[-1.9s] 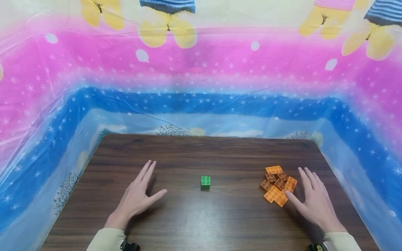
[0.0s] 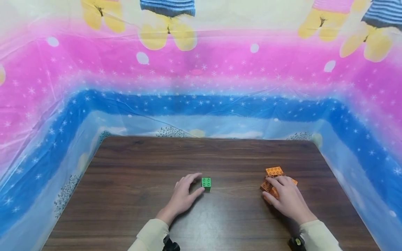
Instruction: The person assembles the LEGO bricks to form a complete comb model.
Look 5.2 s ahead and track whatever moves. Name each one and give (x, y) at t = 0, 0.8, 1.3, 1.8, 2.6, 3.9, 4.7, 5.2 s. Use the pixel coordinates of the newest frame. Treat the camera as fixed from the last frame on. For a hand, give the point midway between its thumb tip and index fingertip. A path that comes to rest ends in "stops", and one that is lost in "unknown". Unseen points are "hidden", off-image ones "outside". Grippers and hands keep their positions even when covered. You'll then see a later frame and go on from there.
brown 2x2 LEGO brick: (266, 187) (265, 187) (266, 186) (267, 184) (258, 180) (229, 180) (220, 179) (214, 179)
right hand: (258, 182) (258, 183) (258, 183) (259, 180) (250, 177) (224, 177) (215, 176) (210, 177)

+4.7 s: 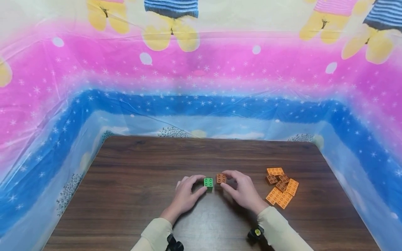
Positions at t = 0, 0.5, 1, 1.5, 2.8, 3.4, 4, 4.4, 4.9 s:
brown 2x2 LEGO brick: (221, 179) (215, 180) (211, 181) stops
right hand: (217, 176) (211, 177) (206, 178) stops

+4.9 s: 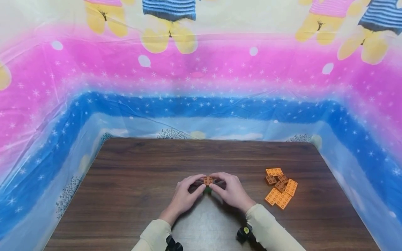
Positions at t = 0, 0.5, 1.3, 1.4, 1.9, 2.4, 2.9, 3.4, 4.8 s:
right hand: (205, 178) (206, 179) (206, 179) (206, 178) (206, 178) (216, 178) (229, 179) (248, 184) (263, 194)

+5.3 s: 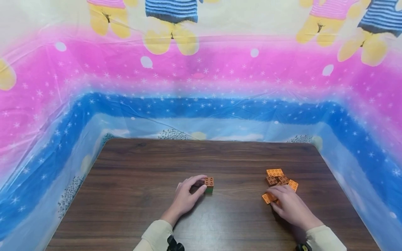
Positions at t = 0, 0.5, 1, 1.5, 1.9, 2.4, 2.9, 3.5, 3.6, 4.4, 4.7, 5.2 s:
orange 2x4 LEGO brick: (271, 197) (270, 196) (268, 195) (265, 193) (263, 189) (260, 187) (258, 185) (251, 182) (250, 182) (236, 182) (231, 182) (225, 182)
right hand: (261, 194) (262, 193) (259, 193) (256, 190) (255, 186) (253, 184) (250, 182) (243, 179) (242, 179) (230, 179) (225, 179) (219, 178)

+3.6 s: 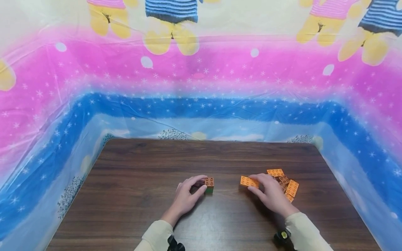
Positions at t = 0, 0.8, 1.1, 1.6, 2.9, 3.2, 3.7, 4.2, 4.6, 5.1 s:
orange 2x4 LEGO brick: (250, 183) (237, 182) (232, 182) (225, 182) (216, 180) stops
right hand: (242, 179) (230, 179) (225, 179) (219, 179) (210, 179) stops

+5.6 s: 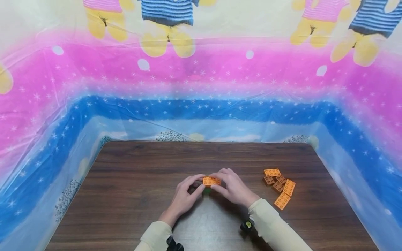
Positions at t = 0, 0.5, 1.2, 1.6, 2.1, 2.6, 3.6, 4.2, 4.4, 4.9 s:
right hand: (206, 179) (205, 178) (205, 179) (205, 179) (207, 179) (220, 177) (245, 176) (255, 176) (257, 177) (260, 177)

